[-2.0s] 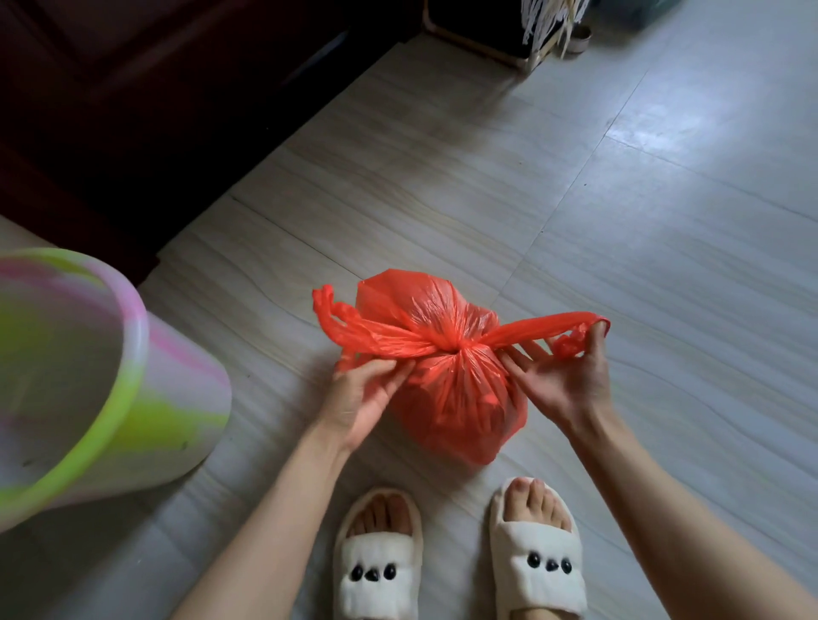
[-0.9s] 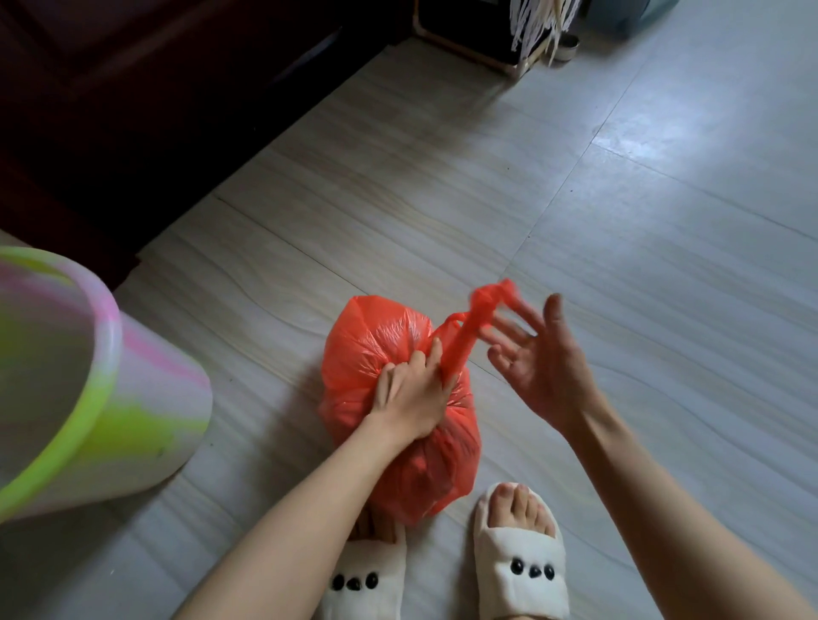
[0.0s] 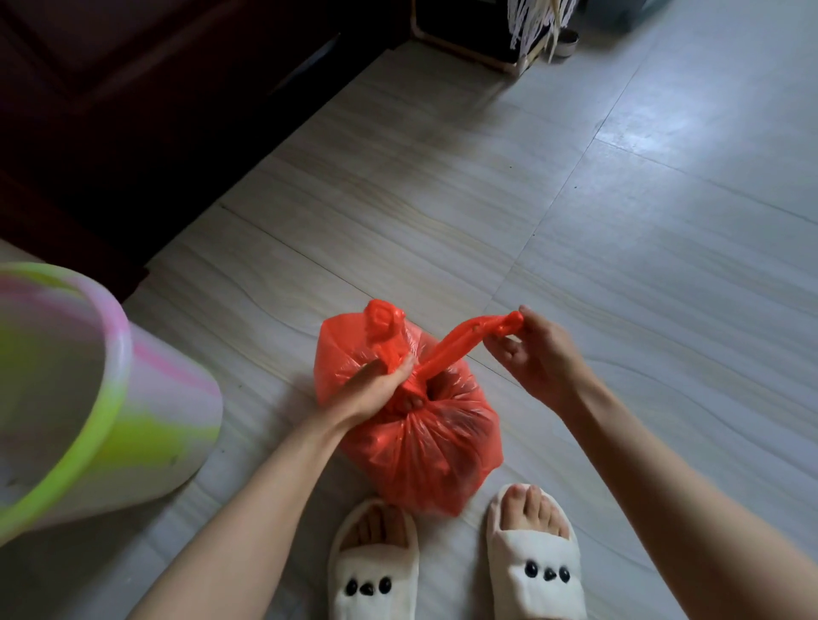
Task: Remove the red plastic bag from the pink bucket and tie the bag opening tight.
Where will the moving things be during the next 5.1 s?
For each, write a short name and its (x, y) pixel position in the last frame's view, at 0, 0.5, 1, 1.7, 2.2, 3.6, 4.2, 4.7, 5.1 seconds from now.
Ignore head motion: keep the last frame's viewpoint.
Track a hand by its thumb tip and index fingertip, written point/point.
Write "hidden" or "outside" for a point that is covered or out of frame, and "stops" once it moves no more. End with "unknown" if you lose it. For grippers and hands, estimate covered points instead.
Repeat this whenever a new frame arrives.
red plastic bag with knotted handles: (412, 412) (408, 391) (416, 399) (417, 401) (413, 399) (415, 415) (403, 426) (407, 435) (393, 416)
left hand: (418, 353)/(425, 389) (428, 361)/(437, 359) (440, 379)/(441, 371) (393, 376)/(408, 373) (397, 397)/(424, 370) (409, 399)/(407, 385) (393, 399)/(378, 403) (393, 405)/(384, 364) (389, 388)/(392, 356)
right hand: (507, 310)/(503, 319) (474, 416)/(465, 410) (486, 365)/(467, 329) (459, 406)/(446, 412) (446, 403)/(446, 359) (458, 391)/(461, 375) (508, 371)/(534, 383) (490, 399)/(469, 344) (428, 403)/(409, 362)

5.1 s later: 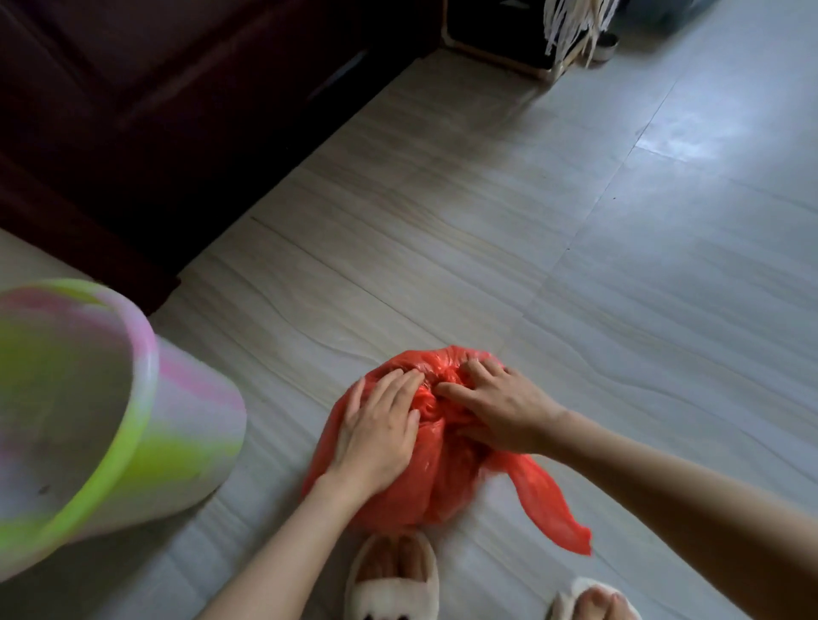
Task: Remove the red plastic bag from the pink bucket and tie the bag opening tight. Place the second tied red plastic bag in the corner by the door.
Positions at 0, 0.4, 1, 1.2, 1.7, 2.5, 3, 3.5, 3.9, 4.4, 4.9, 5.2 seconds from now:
red plastic bag with knotted handles: (419, 441) (501, 380) hidden hidden hidden hidden hidden hidden hidden hidden hidden hidden
left hand: (416, 413)/(419, 378) (471, 329)/(468, 312) unknown
right hand: (457, 430)/(437, 384) (545, 376)/(521, 341) unknown

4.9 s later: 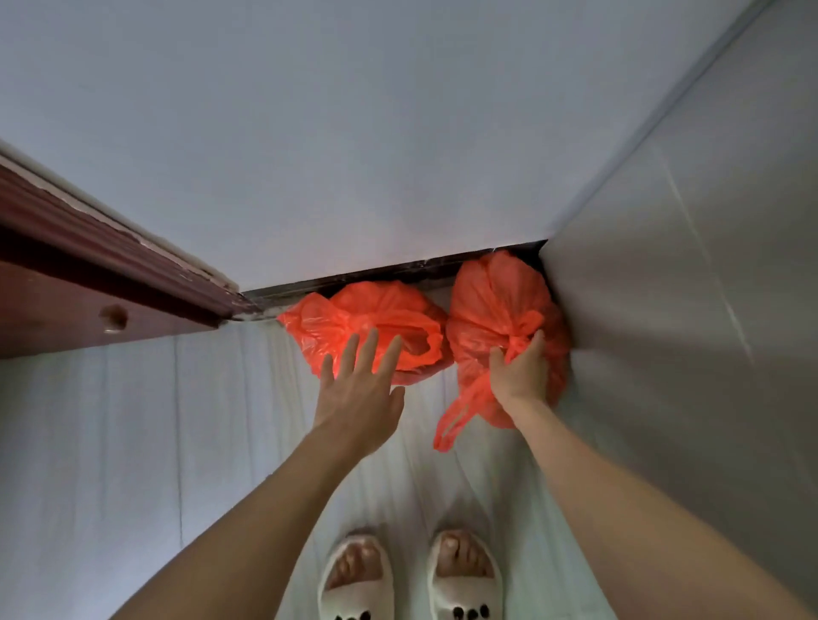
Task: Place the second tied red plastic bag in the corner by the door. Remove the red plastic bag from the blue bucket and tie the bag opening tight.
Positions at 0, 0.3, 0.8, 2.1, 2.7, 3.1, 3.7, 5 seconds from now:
red plastic bag with knotted handles: (501, 332) (520, 325) hidden hidden hidden hidden hidden hidden
left hand: (401, 383)/(396, 329) (419, 375)/(418, 317) unknown
right hand: (498, 351)/(539, 334) (526, 371)/(524, 354) unknown

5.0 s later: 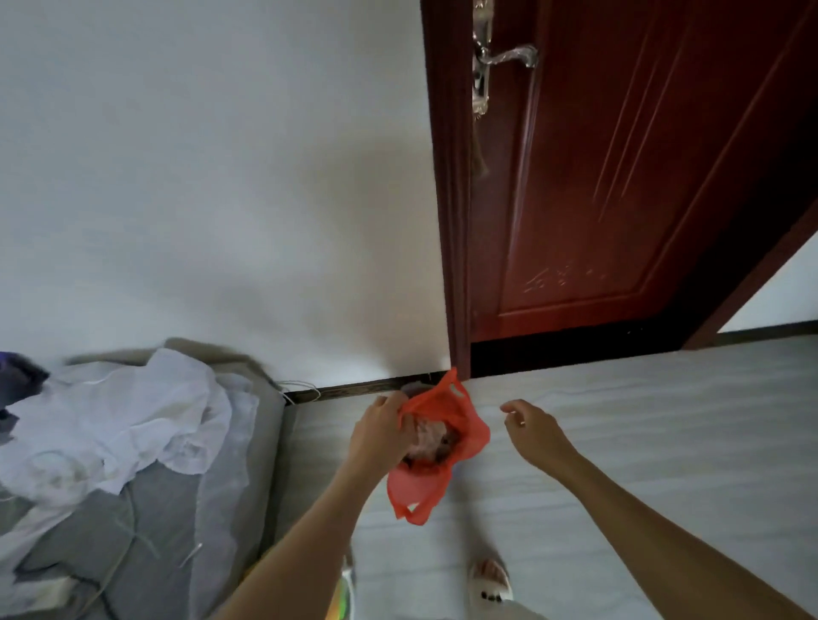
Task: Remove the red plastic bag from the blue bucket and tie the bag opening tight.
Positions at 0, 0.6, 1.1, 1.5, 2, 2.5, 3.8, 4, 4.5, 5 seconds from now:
red plastic bag with clear wrappers inside: (435, 445) (435, 445) (435, 445) (430, 416) (407, 421) (402, 422) (403, 417) (402, 418) (401, 417) (409, 418)
left hand: (406, 412)/(411, 397) (405, 370)/(410, 372) (431, 403)/(429, 382) (443, 371)/(441, 371) (394, 414)/(412, 381) (389, 405)/(398, 399) (389, 392)/(393, 376) stops
right hand: (507, 416)/(498, 407) (465, 426)/(467, 420) (438, 465)/(460, 464) (460, 429)/(473, 414) (408, 446)/(444, 427) (427, 438)/(417, 441) (400, 436)/(406, 421) (382, 424)/(406, 424) (409, 431)/(414, 419) (441, 422)/(445, 415)

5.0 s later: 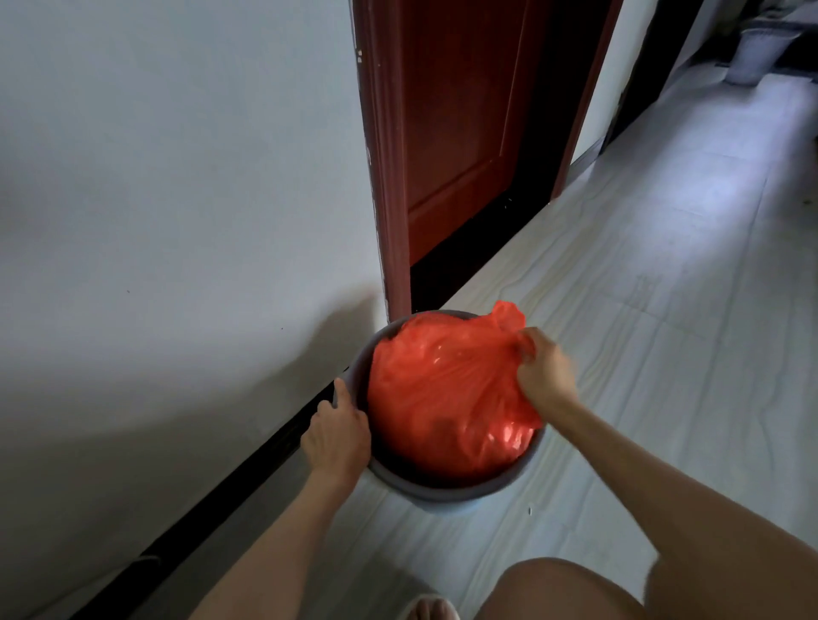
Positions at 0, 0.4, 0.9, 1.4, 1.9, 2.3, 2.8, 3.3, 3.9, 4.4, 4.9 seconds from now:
red plastic bag with clear wrappers inside: (450, 396) (483, 357) (768, 263) outside (814, 536) outside outside outside (807, 486) (810, 491) outside
left hand: (352, 406)/(333, 374) (345, 333)/(330, 317) (754, 171)/(707, 70) outside outside (816, 401)/outside outside outside outside/(811, 316) (800, 323)/(803, 349) (783, 335)/(814, 331)
right hand: (521, 346)/(508, 335) (535, 300)/(513, 267) outside outside outside outside outside outside outside outside outside

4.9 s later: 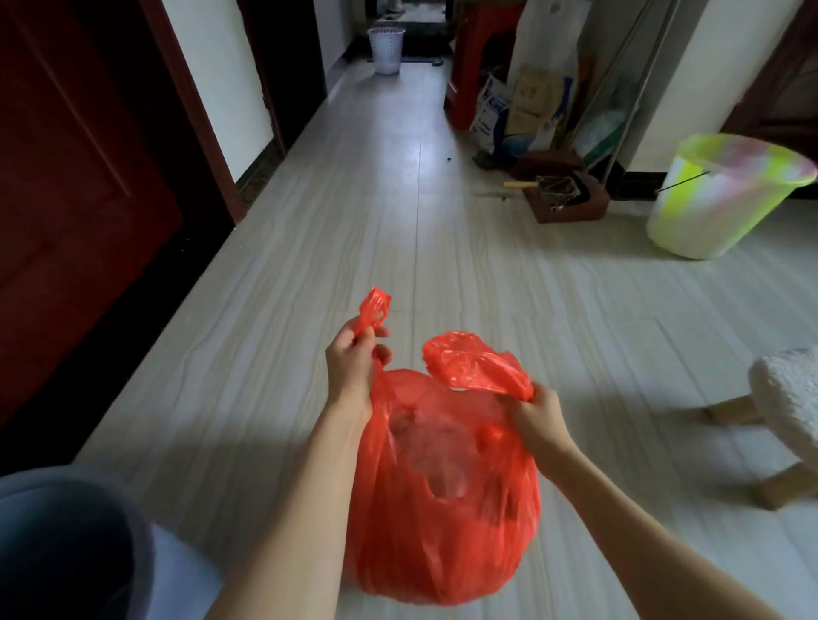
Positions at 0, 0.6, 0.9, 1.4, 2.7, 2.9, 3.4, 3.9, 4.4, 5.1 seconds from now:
red plastic bag with clear wrappers inside: (442, 483) (435, 477) (427, 480) (437, 450) (454, 467) (456, 465) (458, 501) (461, 509) (460, 499) (445, 505)
left hand: (368, 328)/(381, 316) (352, 339)/(368, 340) (337, 346)/(361, 337) (393, 351)/(377, 344) (428, 411)/(423, 404) (421, 402)/(419, 406) (428, 393)/(438, 392) (429, 396)/(432, 418) (428, 399)/(445, 423) (464, 403)/(453, 395)
right hand: (486, 389)/(491, 392) (463, 385)/(468, 379) (465, 548)/(456, 406) (492, 425)/(494, 432) (501, 415)/(500, 418) (502, 406)/(501, 409) (503, 424)/(498, 435) (481, 445)/(479, 438) (497, 413)/(480, 397) (466, 410)/(465, 396)

